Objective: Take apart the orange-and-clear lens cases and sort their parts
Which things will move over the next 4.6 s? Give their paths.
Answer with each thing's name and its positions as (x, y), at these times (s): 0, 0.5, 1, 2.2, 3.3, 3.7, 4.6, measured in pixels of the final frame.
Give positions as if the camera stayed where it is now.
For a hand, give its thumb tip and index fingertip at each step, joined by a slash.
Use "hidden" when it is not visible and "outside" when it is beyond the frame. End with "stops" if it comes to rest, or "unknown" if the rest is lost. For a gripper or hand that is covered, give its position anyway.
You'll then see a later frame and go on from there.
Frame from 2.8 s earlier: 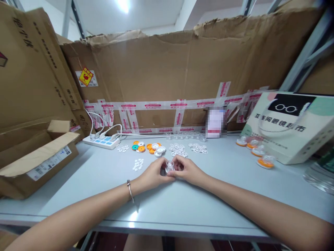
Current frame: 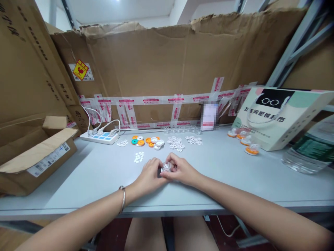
clear plastic dome cover: (167, 167) (166, 165) (166, 164) (164, 129) (160, 131) stops
white round inner housing: (166, 171) (165, 169) (165, 171) (166, 171) (163, 167) (164, 163) (162, 163)
stack of white perforated discs: hidden hidden hidden (167, 168) (164, 165) (164, 160) (163, 157)
left hand: (169, 177)/(164, 172) (170, 175)/(165, 170) (166, 176)/(166, 170) (170, 179)/(168, 171) (167, 173)/(162, 168) (168, 168)/(165, 165) (166, 168)/(163, 165)
right hand: (162, 175)/(169, 167) (166, 172)/(165, 168) (166, 173)/(162, 162) (162, 131)/(163, 127) (162, 171)/(167, 168) (163, 164)/(163, 163) (164, 159)/(162, 160)

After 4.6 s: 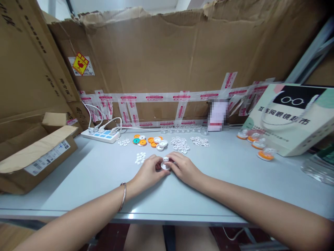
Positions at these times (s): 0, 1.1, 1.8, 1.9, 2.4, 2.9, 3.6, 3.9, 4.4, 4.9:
left hand: (168, 172)/(165, 168) (167, 161)/(172, 154) (166, 163)/(169, 162) (166, 163)/(169, 163) (167, 165)/(168, 165) (166, 162)/(168, 161) (167, 162)/(169, 157) (169, 165)/(171, 162) (167, 165)/(171, 159) (165, 161)/(170, 155)
right hand: (167, 162)/(164, 163) (170, 162)/(167, 164) (168, 160)/(162, 157) (168, 162)/(161, 158) (168, 162)/(163, 160) (168, 159)/(166, 159) (171, 161)/(167, 152) (175, 161)/(168, 163) (185, 138)/(185, 138) (176, 146)/(173, 148)

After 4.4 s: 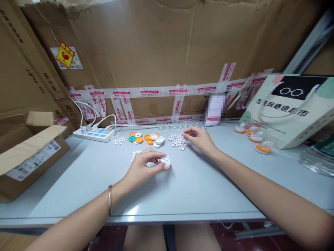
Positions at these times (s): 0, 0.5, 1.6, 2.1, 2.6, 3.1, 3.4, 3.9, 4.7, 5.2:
stack of white perforated discs: (165, 160) (165, 155) (164, 155) (167, 156) (167, 155) (164, 149) (163, 147) (162, 152) hidden hidden
left hand: (164, 163)/(168, 157) (162, 160)/(166, 153) (160, 157)/(162, 157) (161, 159)/(161, 161) (161, 157)/(162, 159) (158, 152)/(158, 153) (159, 151)/(158, 152) (162, 153)/(164, 156) (166, 171)/(164, 159) (169, 170)/(164, 164)
right hand: (183, 135)/(182, 134) (173, 144)/(170, 145) (167, 157)/(163, 153) (167, 156)/(167, 156) (165, 157)/(170, 157) (182, 132)/(181, 132) (178, 137)/(179, 138) (165, 153)/(159, 152) (201, 132)/(202, 134) (164, 173)/(166, 164)

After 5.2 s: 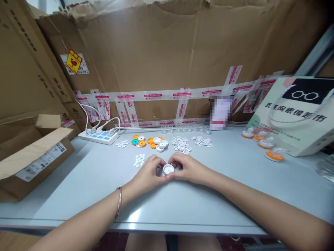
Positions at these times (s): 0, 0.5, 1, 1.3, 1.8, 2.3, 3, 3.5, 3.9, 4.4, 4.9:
white round inner housing: (169, 169) (172, 162) (166, 136) (170, 152) (168, 148) stops
left hand: (172, 176)/(167, 169) (170, 177)/(169, 170) (168, 178)/(169, 171) (168, 179)/(169, 172) (168, 179)/(169, 172) (166, 173)/(165, 170) (166, 177)/(164, 177) (161, 174)/(162, 177) (135, 156)/(138, 157) (135, 157)/(137, 160) (160, 168)/(162, 169)
right hand: (167, 179)/(169, 170) (171, 165)/(170, 162) (166, 140)/(165, 135) (168, 156)/(167, 152) (167, 153)/(167, 144) (173, 181)/(165, 170) (166, 183)/(167, 174) (166, 183)/(169, 173) (168, 184)/(167, 168) (173, 179)/(164, 169) (171, 180)/(163, 170)

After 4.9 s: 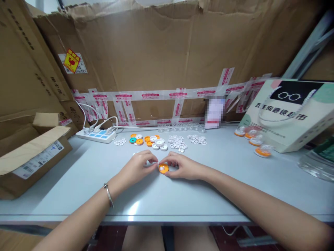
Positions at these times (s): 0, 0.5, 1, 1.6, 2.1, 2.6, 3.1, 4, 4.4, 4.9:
left hand: (156, 164)/(158, 165) (163, 168)/(163, 168) (160, 168)/(159, 170) (153, 156)/(153, 158) (135, 160)/(135, 162) (165, 165)/(159, 166) (164, 166)/(161, 168) (153, 156)/(152, 159) (114, 152)/(114, 154) (116, 154)/(116, 155)

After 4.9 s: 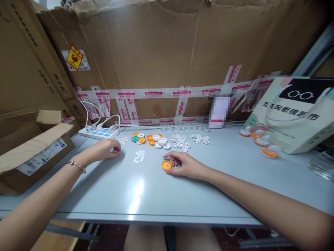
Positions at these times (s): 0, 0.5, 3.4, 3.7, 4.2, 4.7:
orange-and-clear lens case: (271, 152) (271, 152) (222, 160) (190, 165) (169, 160) (165, 158)
left hand: (118, 152)/(118, 154) (161, 168)/(161, 159) (119, 132)/(119, 134) (117, 134)/(119, 136) (121, 133)/(121, 133) (169, 175)/(164, 162)
right hand: (168, 172)/(164, 161) (171, 175)/(168, 160) (221, 162)/(221, 156) (191, 173)/(186, 166) (167, 167)/(169, 161) (161, 167)/(170, 159)

